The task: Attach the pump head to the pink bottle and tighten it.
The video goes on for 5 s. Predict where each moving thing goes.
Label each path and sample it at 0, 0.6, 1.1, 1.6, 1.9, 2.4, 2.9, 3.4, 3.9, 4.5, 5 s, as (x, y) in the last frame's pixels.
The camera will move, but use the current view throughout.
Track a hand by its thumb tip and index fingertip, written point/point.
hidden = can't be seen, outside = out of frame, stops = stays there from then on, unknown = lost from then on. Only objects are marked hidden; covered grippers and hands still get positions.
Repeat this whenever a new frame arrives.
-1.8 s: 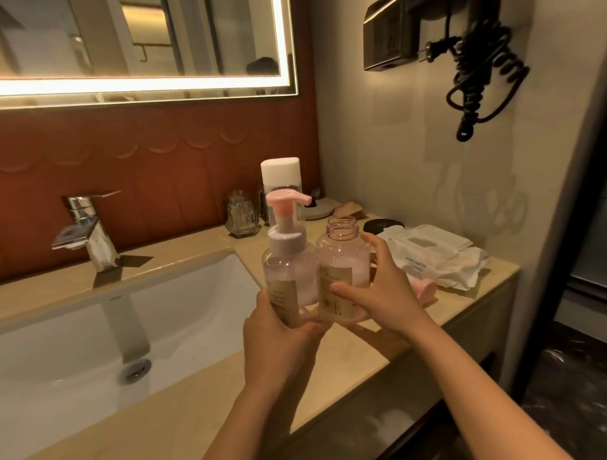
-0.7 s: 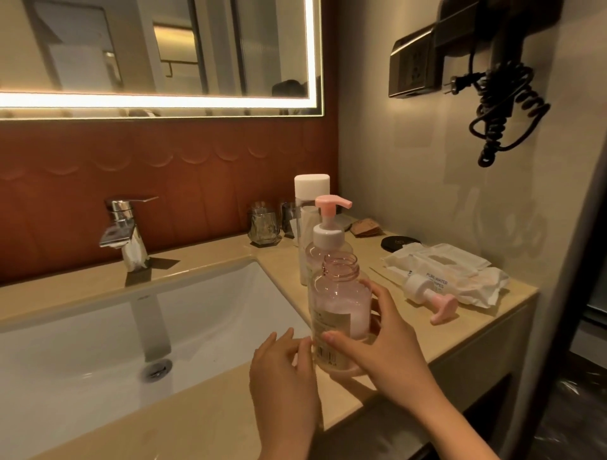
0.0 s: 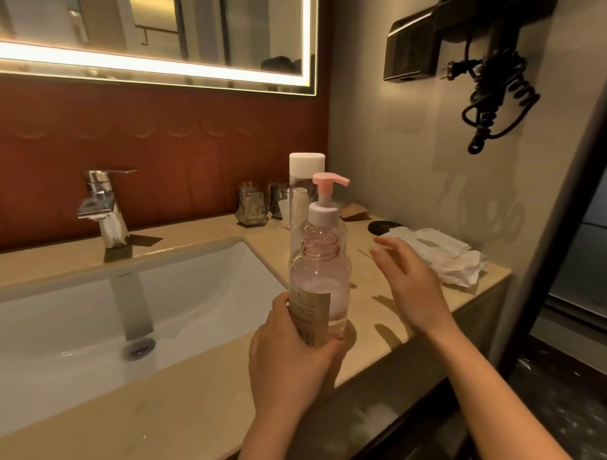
pink and white pump head: (419, 274) (412, 270) (424, 270) (435, 232) (430, 177) (328, 169) (325, 212) (322, 220) stops
right hand: (369, 245)/(369, 233) (399, 273)/(417, 264) (408, 274)/(430, 260) (435, 246)/(429, 210) (430, 183)/(411, 160) (329, 201)/(305, 195) (327, 242)/(299, 234) (312, 232)/(327, 214) (310, 233)/(310, 212) (300, 217)/(313, 211) (285, 236)/(318, 221)

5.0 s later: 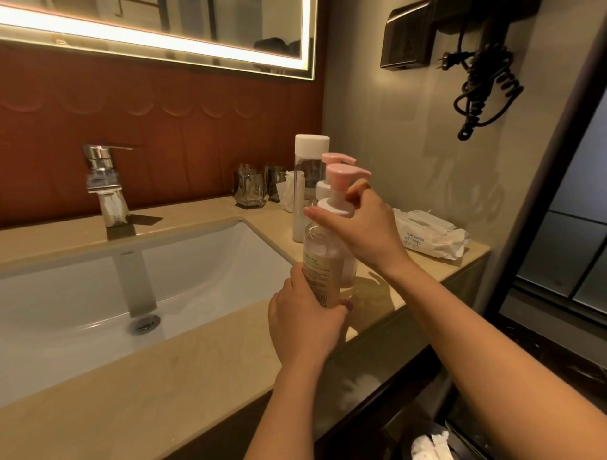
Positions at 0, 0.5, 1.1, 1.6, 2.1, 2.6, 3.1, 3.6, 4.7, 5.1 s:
right hand: (302, 206)/(330, 195) (316, 207)/(316, 191) (326, 213)/(320, 192) (330, 184)/(319, 187) (298, 209)/(328, 191) (318, 211)/(312, 197) (333, 205)/(324, 193) (300, 210)/(328, 190) (295, 217)/(309, 191) (315, 211)/(307, 199)

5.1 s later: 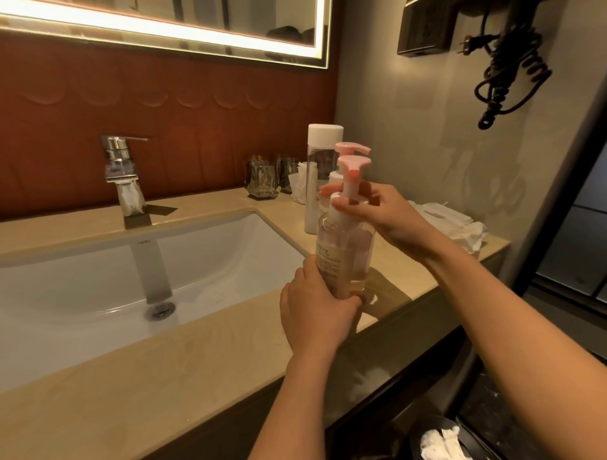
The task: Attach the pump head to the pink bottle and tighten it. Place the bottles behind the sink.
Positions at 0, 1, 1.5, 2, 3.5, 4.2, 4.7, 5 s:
clear pink bottle: (343, 250) (349, 256) (346, 259) (346, 256) (344, 247) (376, 238) (375, 233) (382, 233)
pink and white pump head: (352, 181) (358, 185) (355, 188) (354, 187) (352, 186) (387, 174) (386, 171) (392, 171)
left hand: (365, 288)/(327, 257) (376, 287)/(329, 255) (397, 287)/(330, 237) (382, 287)/(330, 250) (368, 276)/(332, 253) (345, 277)/(314, 248) (330, 273)/(336, 276) (318, 281)/(328, 276)
right hand: (327, 201)/(319, 189) (334, 201)/(336, 193) (337, 213)/(318, 209) (319, 210)/(322, 199) (304, 260)/(366, 188) (349, 239)/(393, 208) (346, 235)/(390, 204) (363, 240)/(417, 208)

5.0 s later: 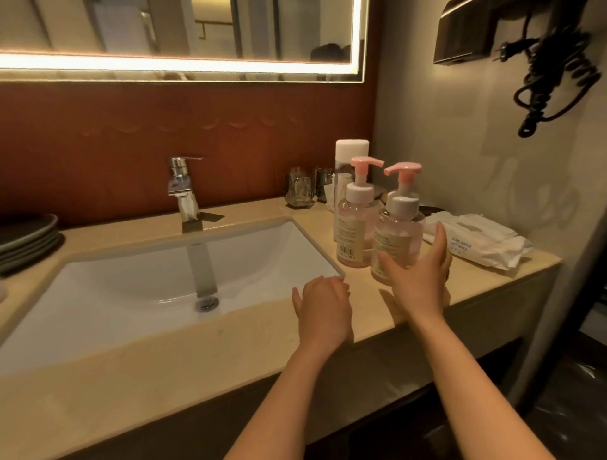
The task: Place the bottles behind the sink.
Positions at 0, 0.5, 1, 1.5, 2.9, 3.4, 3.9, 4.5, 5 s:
green pump bottle: hidden outside outside outside outside (21, 229) (98, 204) (98, 210) (98, 210)
green pump bottle: hidden outside outside outside outside (94, 220) (138, 197) stops
left hand: (335, 287)/(346, 283) (243, 291)/(261, 288) (79, 274)/(107, 297) outside outside (34, 205)/(0, 175) (105, 185)/(90, 176) (110, 189)/(64, 175) (93, 202)/(81, 191)
right hand: (379, 251)/(438, 221) (290, 248)/(322, 210) (92, 267)/(119, 217) outside outside (54, 205)/(78, 187) (115, 185)/(132, 176) (106, 186)/(147, 166) (103, 192)/(141, 174)

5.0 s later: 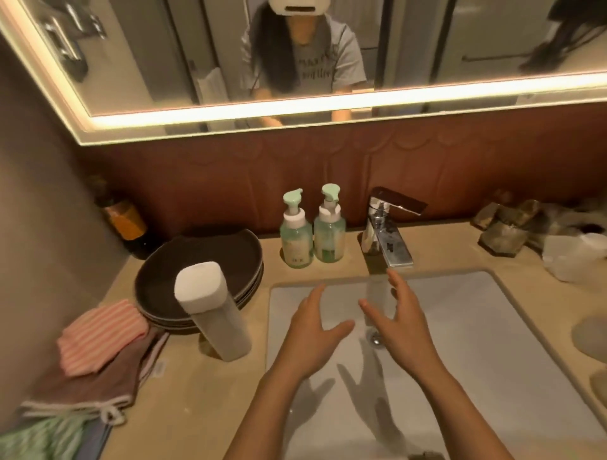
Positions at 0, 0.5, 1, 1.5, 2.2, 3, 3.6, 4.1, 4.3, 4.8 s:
pink pump bottle: hidden outside outside outside (546, 313) (437, 219) (425, 228) stops
clear pink bottle: (599, 385) (599, 385) (599, 385) outside (598, 371) (461, 234) stops
pink and white pump head: hidden outside outside outside outside (481, 196) (477, 195) stops
tall clear bottle with white cap: (592, 335) (592, 335) (592, 335) (592, 335) (592, 335) (592, 335) (592, 335) (592, 335) (592, 335) outside
left hand: (354, 315)/(325, 275) (579, 451)/(549, 376) outside outside (571, 308)/(556, 282) (454, 205)/(440, 195) (482, 236)/(441, 201) (546, 329)/(514, 303) (569, 354)/(560, 356) outside/(603, 310)
right hand: (359, 298)/(383, 263) (569, 446)/(604, 406) outside outside outside (466, 210)/(478, 198) (475, 226)/(493, 206) (564, 292)/(559, 278) outside outside

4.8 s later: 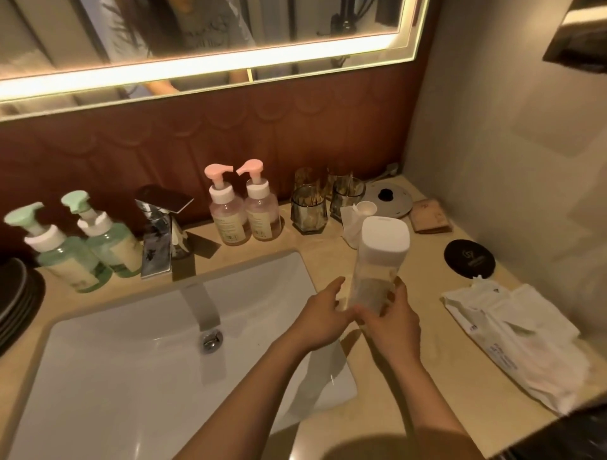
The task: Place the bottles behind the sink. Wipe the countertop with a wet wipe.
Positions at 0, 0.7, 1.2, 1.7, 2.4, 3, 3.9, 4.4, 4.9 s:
tall clear bottle with white cap: (377, 266) (332, 212) (328, 207) stops
white wet wipes pack: (517, 337) (517, 337) (517, 337) (517, 337) (517, 337) (501, 332) (498, 342) (503, 342) (510, 338)
left hand: (363, 302)/(345, 270) (338, 249)/(326, 220) (332, 247)/(308, 220) (325, 299)/(337, 301) (460, 397)/(476, 393) (524, 336)/(514, 308) (521, 327)/(512, 309) (518, 332)/(507, 310) (521, 368)/(529, 333)
right hand: (352, 304)/(387, 275) (321, 246)/(345, 230) (323, 247)/(342, 226) (382, 301)/(371, 293) (531, 417)/(520, 395) (533, 315)/(511, 297) (514, 324)/(505, 318) (521, 312)/(515, 313) (547, 305)/(544, 302)

